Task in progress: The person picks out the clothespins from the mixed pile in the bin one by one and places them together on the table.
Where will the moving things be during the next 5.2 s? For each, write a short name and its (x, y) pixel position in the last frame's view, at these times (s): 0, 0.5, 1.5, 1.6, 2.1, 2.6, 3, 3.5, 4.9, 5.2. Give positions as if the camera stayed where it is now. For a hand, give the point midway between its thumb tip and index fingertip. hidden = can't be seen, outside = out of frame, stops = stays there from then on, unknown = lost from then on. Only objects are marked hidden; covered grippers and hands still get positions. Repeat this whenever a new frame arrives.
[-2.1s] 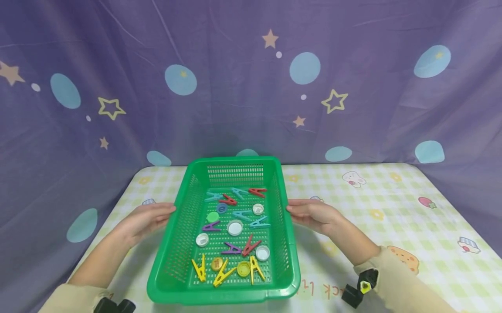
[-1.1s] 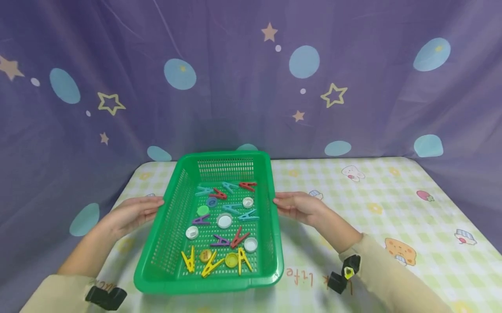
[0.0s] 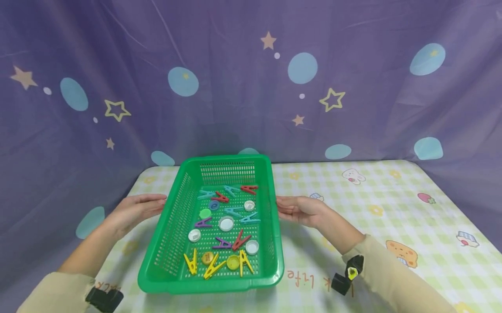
left hand: (160, 199) (164, 195) (168, 197) (168, 197) (168, 197) (166, 201) (166, 205) stops
right hand: (270, 200) (272, 200) (269, 201) (269, 201) (270, 199) (275, 196) (277, 184) (268, 174) (220, 234) (234, 241)

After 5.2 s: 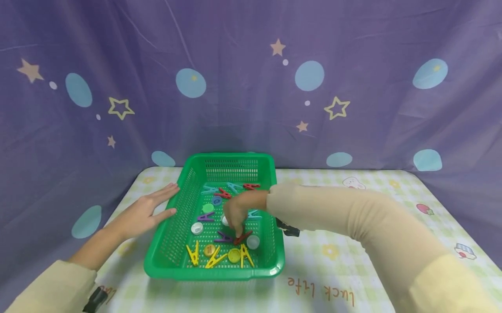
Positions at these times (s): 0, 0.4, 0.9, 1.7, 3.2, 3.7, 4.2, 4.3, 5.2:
red clothespin: (242, 238) (240, 239) (245, 233) (250, 228) (286, 201) (294, 196) (297, 195) (296, 195) (293, 197)
right hand: (235, 235) (240, 238) (242, 231) (248, 228) (281, 203) (288, 198) (291, 195) (291, 195) (287, 198)

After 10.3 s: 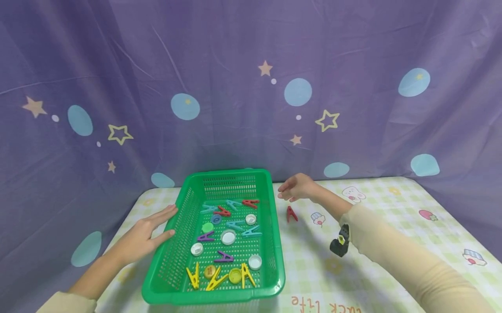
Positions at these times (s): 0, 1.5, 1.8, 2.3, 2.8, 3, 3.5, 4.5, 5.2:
purple clothespin: (224, 257) (224, 257) (224, 257) (224, 257) (224, 257) (227, 257) (226, 255) (219, 242) (234, 221)
right hand: (274, 195) (213, 208) (209, 218) (206, 242) (211, 256) (212, 259) (210, 256) (214, 245) (229, 223)

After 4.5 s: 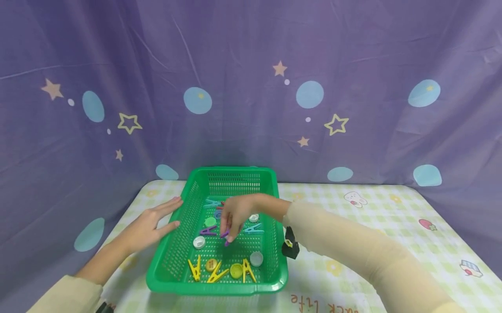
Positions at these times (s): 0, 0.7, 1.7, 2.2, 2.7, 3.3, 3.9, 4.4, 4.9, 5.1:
purple clothespin: (226, 237) (242, 217) (283, 209) (300, 210) (307, 214) stops
right hand: (220, 239) (235, 219) (274, 208) (293, 211) (301, 216) (301, 214) (299, 212) (299, 212) (298, 210) (298, 208)

